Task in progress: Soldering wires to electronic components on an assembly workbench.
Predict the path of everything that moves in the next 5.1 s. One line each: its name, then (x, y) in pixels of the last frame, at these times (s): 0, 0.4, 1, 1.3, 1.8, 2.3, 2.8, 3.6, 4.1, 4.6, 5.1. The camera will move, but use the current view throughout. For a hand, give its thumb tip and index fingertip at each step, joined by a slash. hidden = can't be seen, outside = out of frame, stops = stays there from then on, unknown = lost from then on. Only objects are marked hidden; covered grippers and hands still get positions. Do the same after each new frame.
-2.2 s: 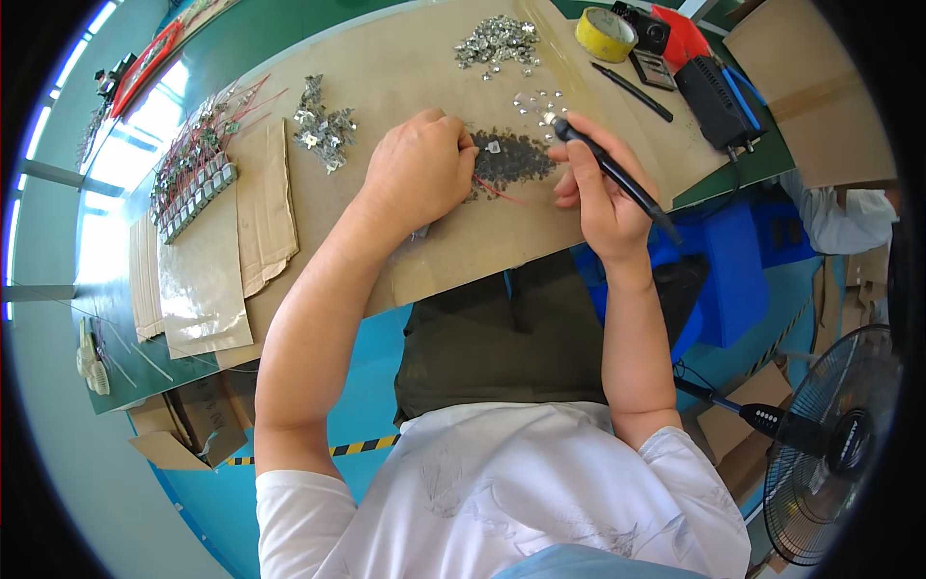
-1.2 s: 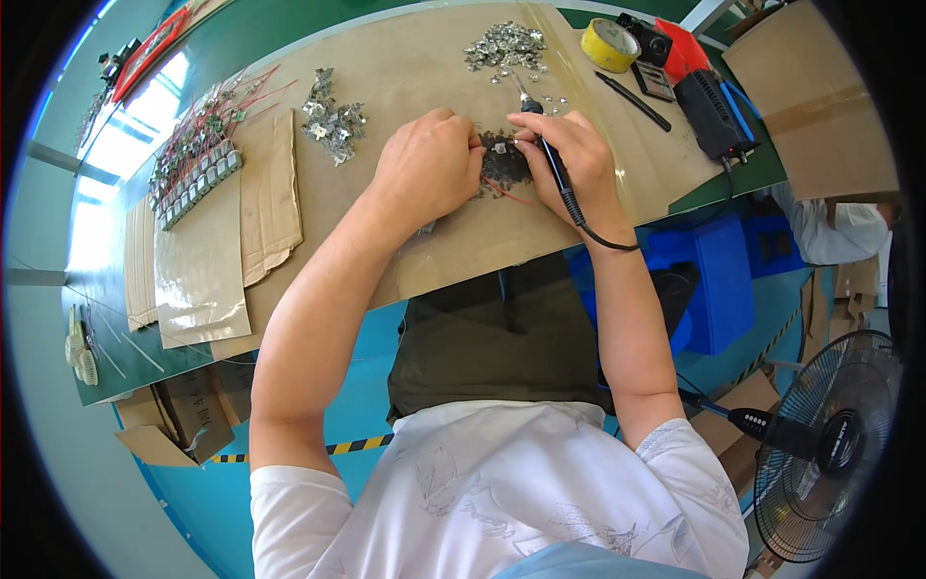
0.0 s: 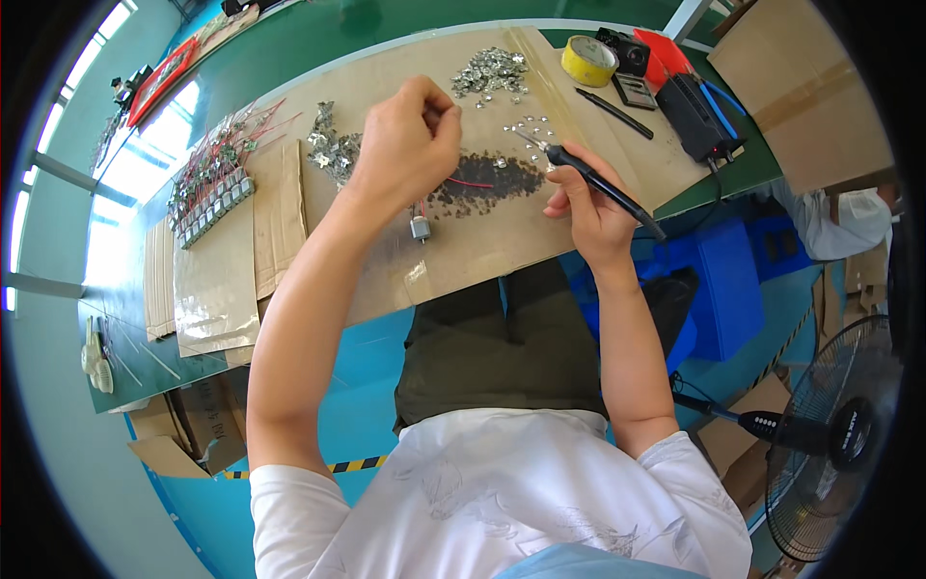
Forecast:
thin silver solder wire: (425, 275) (414, 311) (416, 317) (415, 318) (415, 317) (418, 318) (417, 318) hidden hidden hidden hidden
left hand: (453, 115)/(442, 113) (471, 157)/(460, 155) (470, 163)/(458, 161) (471, 164)/(459, 162) (472, 165)/(459, 161) (473, 164)/(460, 162) (465, 142)/(458, 143) (474, 160)/(467, 156) (471, 173)/(467, 168) stops
right hand: (558, 170)/(562, 143) (561, 177)/(558, 165) (552, 180)/(549, 167) (553, 178)/(550, 165) unknown

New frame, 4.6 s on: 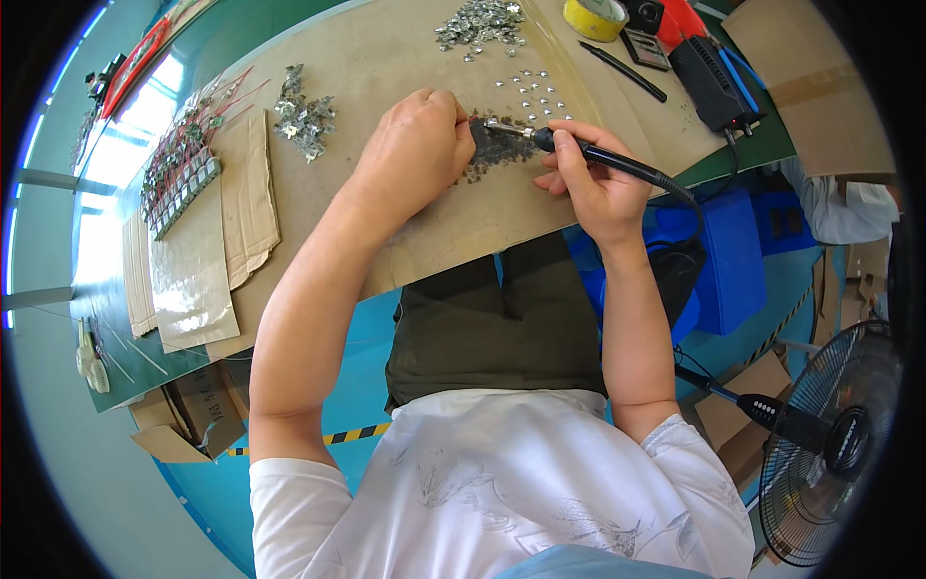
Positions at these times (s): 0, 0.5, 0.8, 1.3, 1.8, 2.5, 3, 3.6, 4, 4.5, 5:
black soldering iron: (586, 151) (586, 150) (586, 150) (587, 150) (597, 152) (590, 82) (567, 79) (526, 91) (589, 129) (363, 56) (323, 86)
right hand: (555, 139)/(551, 123) (556, 139)/(551, 123) (556, 138)/(551, 123) (557, 140)/(552, 125) (562, 139)/(558, 126) (582, 69)/(586, 56) (553, 60)/(569, 34) (514, 82)/(511, 57) (554, 84)/(543, 57) (344, 102)/(329, 73) (324, 101)/(296, 94)

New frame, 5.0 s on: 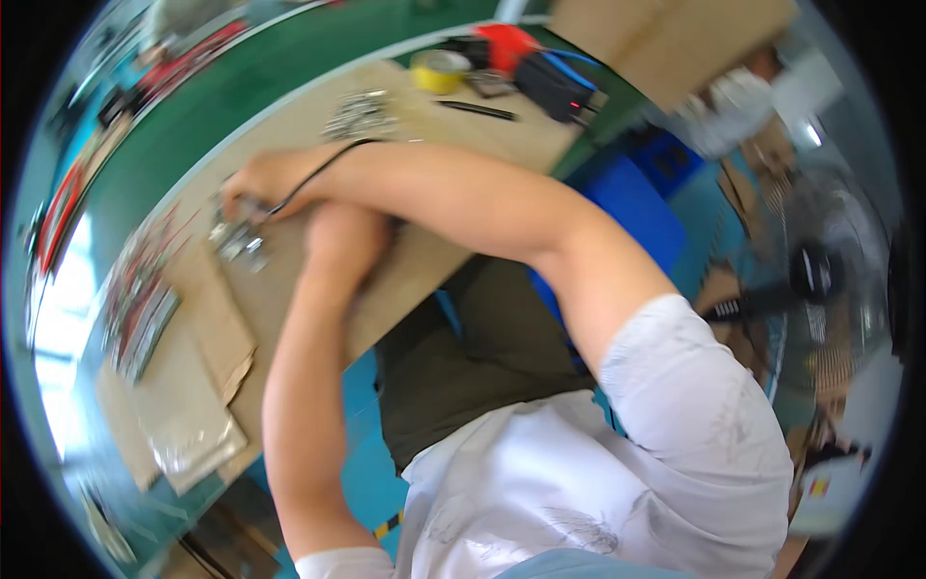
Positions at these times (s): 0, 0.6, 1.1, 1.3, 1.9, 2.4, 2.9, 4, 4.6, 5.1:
black soldering iron: (249, 207) (400, 157) (381, 153) (385, 147) (441, 141) (451, 160) (448, 160) (429, 194) stops
small motor with red wires and circuit board: hidden hidden hidden hidden (343, 275) (320, 249) (204, 102) (227, 82) stops
thin silver solder wire: (405, 361) (405, 361) (405, 361) (405, 361) (405, 361) (405, 361) (405, 361) (410, 359) (359, 288) (379, 272)
small metal contact tab: (397, 197) (397, 197) (397, 197) (397, 197) (397, 197) (405, 209) (224, 79) (288, 47) stops
left hand: (374, 214)/(374, 197) (346, 204)/(339, 202) (339, 201)/(326, 200) (357, 205)/(338, 203) (339, 222)/(297, 230) (321, 260)/(303, 268) (216, 103)/(203, 113) (391, 222)/(388, 231) unknown
right hand: (253, 220)/(228, 219) (379, 156)/(378, 139) (364, 155)/(366, 145) (368, 157)/(370, 145) (418, 144)/(413, 128) (424, 144)/(420, 130) (422, 160)/(416, 150) (403, 204)/(394, 196) stops

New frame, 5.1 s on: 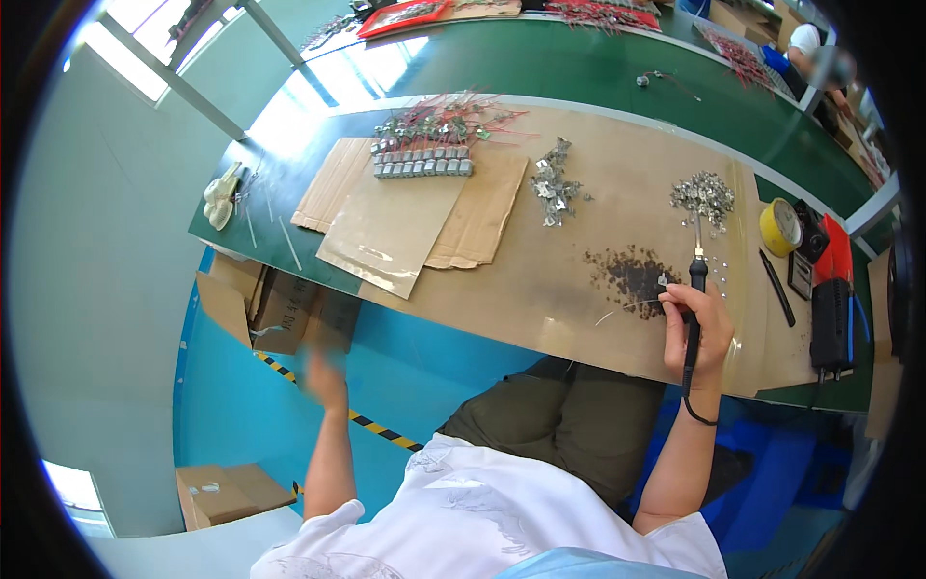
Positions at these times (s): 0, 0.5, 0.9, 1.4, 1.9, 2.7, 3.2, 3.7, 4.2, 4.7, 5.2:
thin silver solder wire: (611, 313) (614, 310) (607, 315) (615, 309) (616, 312) (615, 317) (605, 308) (617, 308) (622, 317) (638, 304) (221, 141)
left hand: (315, 354)/(324, 351) (448, 360)/(432, 388) (674, 546)/(652, 500) (709, 551)/(687, 509) (717, 539)/(695, 496) (684, 550)/(674, 492) (323, 454)/(392, 466) (244, 341)/(296, 363) (433, 399)/(446, 377) (555, 320)/(540, 295) (640, 320)/(635, 306)
right hand: (672, 298)/(674, 290) (673, 293)/(674, 284) (672, 295)/(673, 279) (673, 294)/(674, 278) (677, 294)/(677, 280) (676, 295)/(677, 278) (667, 295)/(670, 283) (674, 294)/(675, 281) (676, 298)/(680, 290) (680, 291)/(685, 282) (648, 300)/(657, 288)

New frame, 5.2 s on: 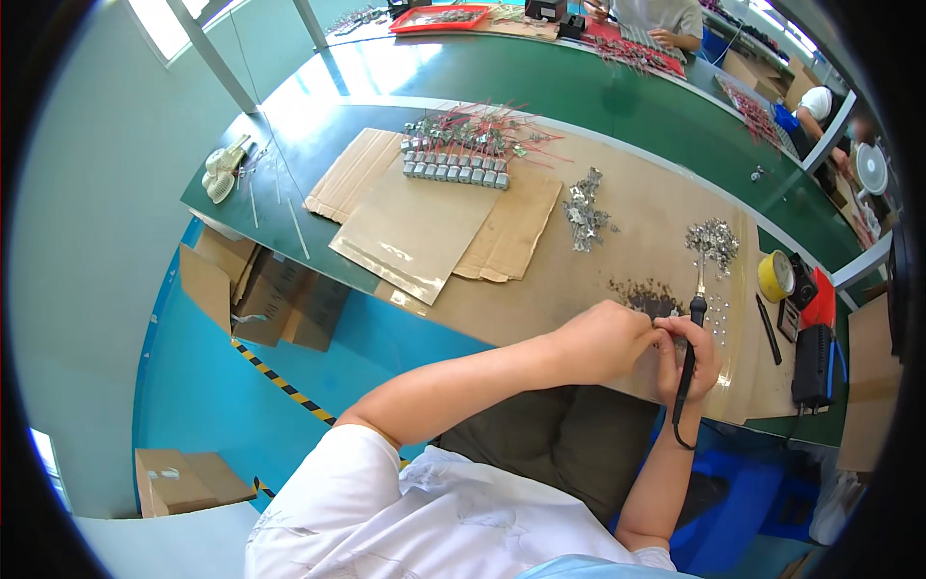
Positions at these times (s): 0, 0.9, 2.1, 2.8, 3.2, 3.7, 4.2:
black soldering iron: (692, 340) (696, 337) (676, 312) (689, 324) (675, 330) (707, 339) (696, 363)
small motor with red wires and circuit board: hidden (408, 159) (584, 319) stops
thin silver solder wire: (253, 94) hidden (644, 268) (654, 296) (643, 309) (646, 291) (645, 297)
left hand: (656, 348)/(650, 335) (413, 175)/(398, 168) (666, 229)/(660, 244) (649, 301)/(641, 300) (638, 310)/(631, 307) (643, 281)/(634, 281) (636, 289)/(630, 285)
right hand: (664, 330)/(676, 320) (689, 318)/(692, 304) (661, 307)/(667, 283) (664, 317)/(678, 294) (654, 327)/(668, 303) (693, 324)/(709, 296) (687, 345)/(692, 335)

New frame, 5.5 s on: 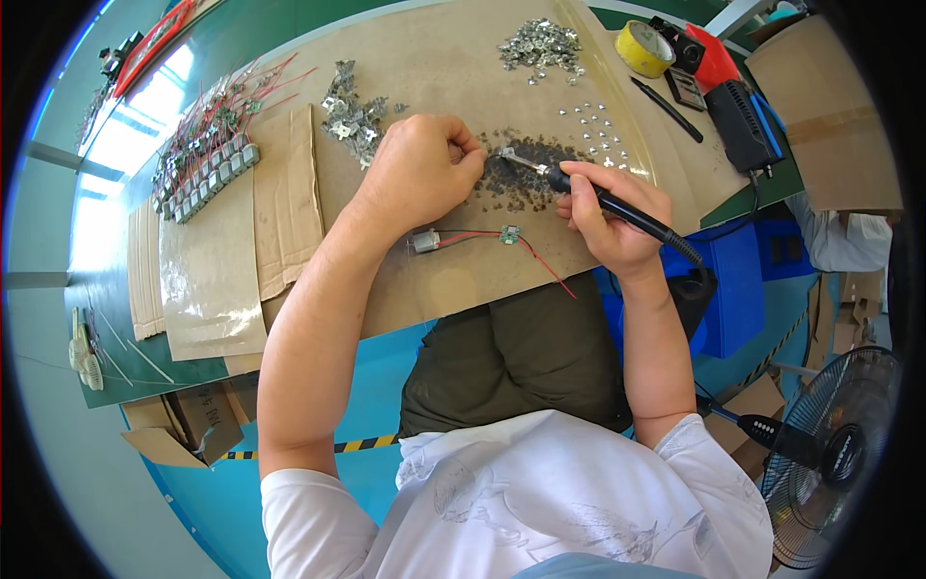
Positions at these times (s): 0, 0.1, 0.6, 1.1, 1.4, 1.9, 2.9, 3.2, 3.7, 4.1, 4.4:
black soldering iron: (600, 197) (602, 198) (599, 209) (566, 207) (572, 194) (560, 206) (601, 199) (602, 201) (601, 202) (599, 200) (620, 190)
small motor with red wires and circuit board: (427, 240) (427, 240) (427, 240) (420, 242) (407, 242) (412, 237) (496, 195) stops
thin silver solder wire: (492, 153) (493, 153) (481, 138) hidden hidden hidden hidden hidden hidden hidden hidden
left hand: (478, 155)/(464, 154) (480, 155)/(466, 154) (470, 127)/(461, 132) (501, 211)/(507, 187) (487, 199)/(495, 185) (493, 165)/(477, 175) (476, 156)/(466, 154) stops
right hand: (574, 180)/(569, 166) (575, 180)/(570, 165) (561, 206)/(568, 178) (529, 218)/(536, 181) (538, 195)/(541, 161) (525, 205)/(526, 178) (570, 186)/(571, 171) (571, 186)/(573, 169) (571, 189)/(572, 170) (570, 189)/(572, 172) (591, 177)/(592, 152)

